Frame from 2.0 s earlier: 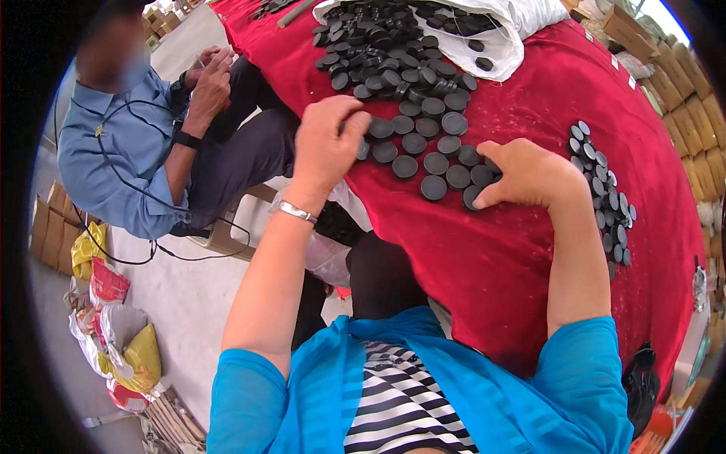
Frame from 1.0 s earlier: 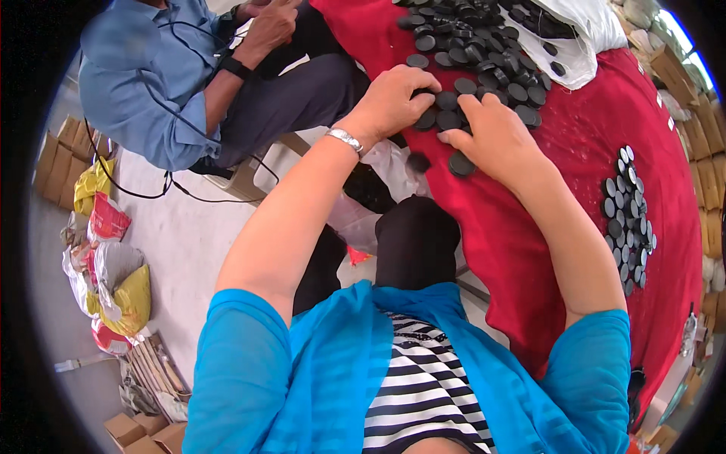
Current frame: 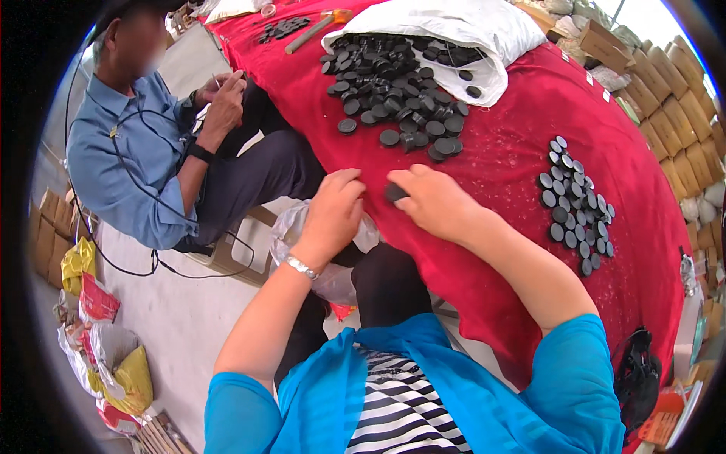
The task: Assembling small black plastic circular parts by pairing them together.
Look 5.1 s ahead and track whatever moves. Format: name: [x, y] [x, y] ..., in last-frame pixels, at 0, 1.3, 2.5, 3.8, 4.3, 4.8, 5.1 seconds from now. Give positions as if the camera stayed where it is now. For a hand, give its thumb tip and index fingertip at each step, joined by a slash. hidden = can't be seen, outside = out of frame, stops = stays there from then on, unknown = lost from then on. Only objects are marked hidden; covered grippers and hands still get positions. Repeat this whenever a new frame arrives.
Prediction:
black plastic disc: hidden hidden [427, 147] [408, 131] [403, 134] stops
left hand: [361, 202]/[362, 186] [377, 184]/[373, 151] [396, 181]/[398, 161] [407, 139]/[410, 126] [399, 147]/[394, 128] [395, 144]/[393, 133] [389, 141]/[389, 133]
right hand: [405, 203]/[400, 178] [427, 146]/[420, 129] [436, 137]/[444, 126] [439, 128]/[436, 123] [418, 132]/[406, 135] [409, 142]/[401, 135] [409, 145]/[400, 133]

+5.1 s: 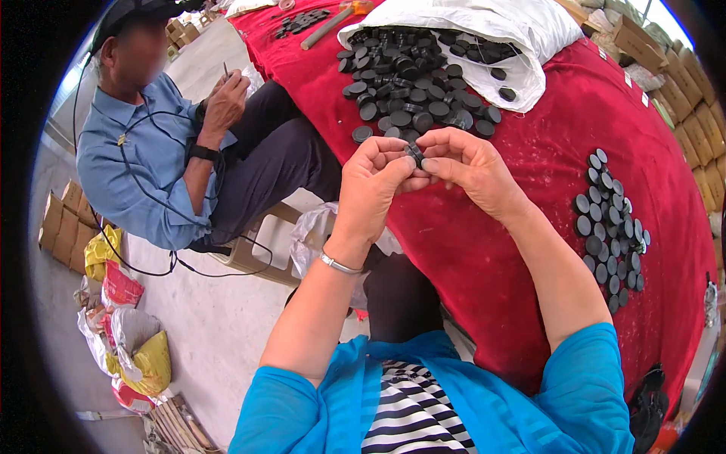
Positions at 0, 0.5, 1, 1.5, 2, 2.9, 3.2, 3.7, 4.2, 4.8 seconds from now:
black plastic disc: [415, 153] [402, 153] [400, 154] [547, 196] hidden hidden hidden hidden hidden hidden
black plastic disc: hidden hidden hidden hidden hidden [399, 175] [403, 178] [402, 184] [412, 192] hidden
black plastic disc: hidden hidden hidden hidden hidden [445, 151] [442, 156] [413, 170] [417, 178] hidden
left hand: [406, 156]/[406, 146] [391, 156]/[394, 148] [386, 156]/[389, 148] [536, 203]/[538, 189] [517, 183]/[527, 161] [402, 189]/[397, 153] [402, 193]/[400, 158] [421, 182]/[409, 151] [426, 197]/[419, 162] [344, 217]/[341, 197]
right hand: [428, 163]/[418, 146] [429, 161]/[425, 151] [430, 154]/[428, 151] [432, 175]/[430, 171] [440, 159]/[440, 153] [450, 164]/[449, 139] [444, 167]/[444, 142] [433, 170]/[421, 162] [431, 174]/[417, 150] [432, 169]/[425, 142]

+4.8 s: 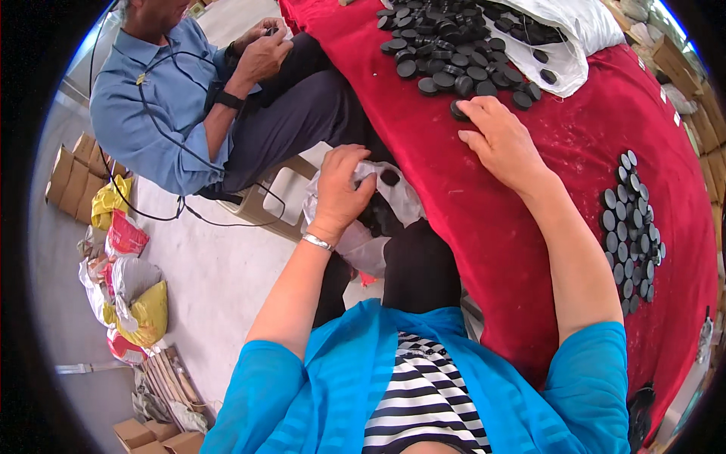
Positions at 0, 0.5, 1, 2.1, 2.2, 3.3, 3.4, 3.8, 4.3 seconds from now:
black plastic disc: [459, 110] [455, 130] [449, 141] [427, 137] [427, 136] [401, 105] [399, 105] [444, 119] [440, 128]
left hand: [369, 173]/[369, 152] [430, 147]/[433, 120] [451, 146]/[448, 118] [422, 142]/[418, 130] [423, 143]/[420, 131] [389, 104]/[382, 92] [396, 111]/[388, 94] [441, 124]/[441, 110] [437, 134]/[434, 124]
right hand: [468, 136]/[464, 107] [463, 143]/[460, 126] [465, 129]/[456, 111] [443, 143]/[444, 120] [441, 144]/[442, 121] [477, 125]/[472, 114] [476, 125]/[472, 116] [461, 125]/[452, 113] [452, 134]/[443, 118]

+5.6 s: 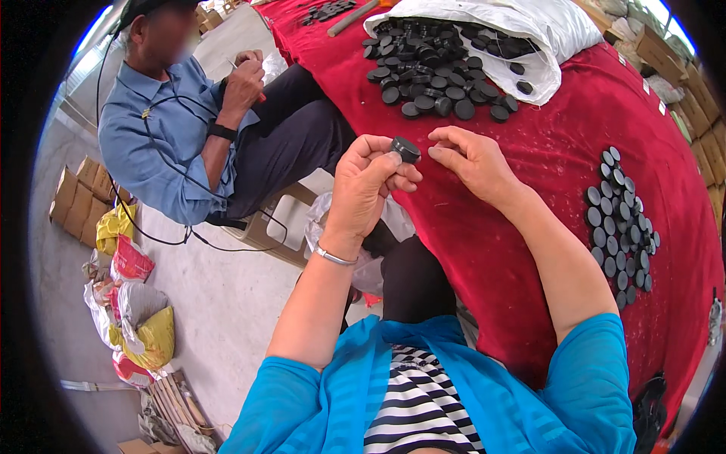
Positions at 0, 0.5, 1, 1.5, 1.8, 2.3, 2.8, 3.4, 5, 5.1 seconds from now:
black plastic disc: [405, 150] [389, 162] [339, 211] hidden hidden hidden hidden hidden hidden hidden
left hand: [393, 154]/[393, 145] [375, 168]/[379, 158] [346, 222]/[337, 210] [407, 144]/[392, 124] [439, 134]/[418, 101] [434, 153]/[415, 115] [422, 153]/[407, 117] [421, 155]/[409, 124] stops
right hand: [435, 152]/[436, 139] [437, 155]/[437, 143] [443, 150]/[441, 136] [439, 161]/[437, 146] [442, 164]/[439, 150] [445, 179]/[439, 166] [443, 161]/[438, 151] [445, 109]/[450, 85] [432, 76]/[435, 74] [420, 82]/[424, 77]

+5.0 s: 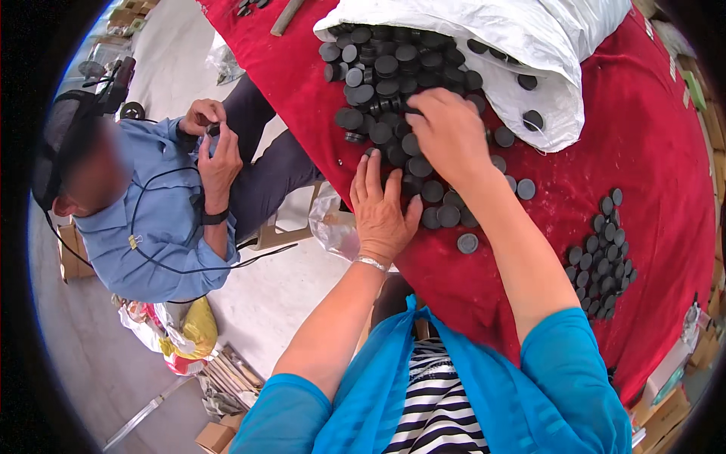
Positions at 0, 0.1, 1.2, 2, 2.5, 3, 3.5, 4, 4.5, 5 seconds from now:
black plastic disc: hidden hidden hidden [438, 202] [438, 202] [442, 205] [433, 217] hidden hidden hidden
left hand: [413, 199]/[399, 169] [413, 199]/[399, 169] [415, 197]/[399, 170] [431, 209]/[435, 192] [427, 207]/[433, 201] [423, 206]/[430, 199] [407, 211]/[412, 206] [390, 173]/[367, 155] stops
right hand: [419, 120]/[422, 114] [403, 115]/[407, 105] [407, 125]/[405, 104] [454, 221]/[449, 189] [445, 259]/[449, 210] [461, 250]/[471, 222] [478, 213]/[481, 193] [473, 174]/[469, 155] [496, 197]/[500, 179] [579, 225]/[583, 214]

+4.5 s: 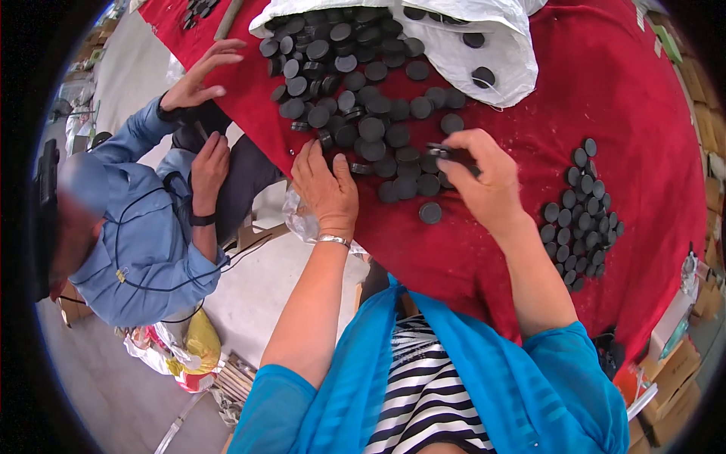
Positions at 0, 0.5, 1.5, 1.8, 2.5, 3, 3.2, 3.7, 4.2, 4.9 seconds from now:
black plastic disc: hidden hidden hidden hidden [410, 161] [410, 161] [412, 159] [422, 171] [480, 188] hidden
right hand: [451, 164]/[452, 145] [549, 183]/[553, 170] [562, 225]/[563, 218] [543, 197]/[546, 187] [445, 195]/[450, 177] [408, 216]/[410, 197] [419, 172]/[422, 151] [424, 183]/[420, 163] [497, 191]/[512, 157] [439, 242]/[445, 195]

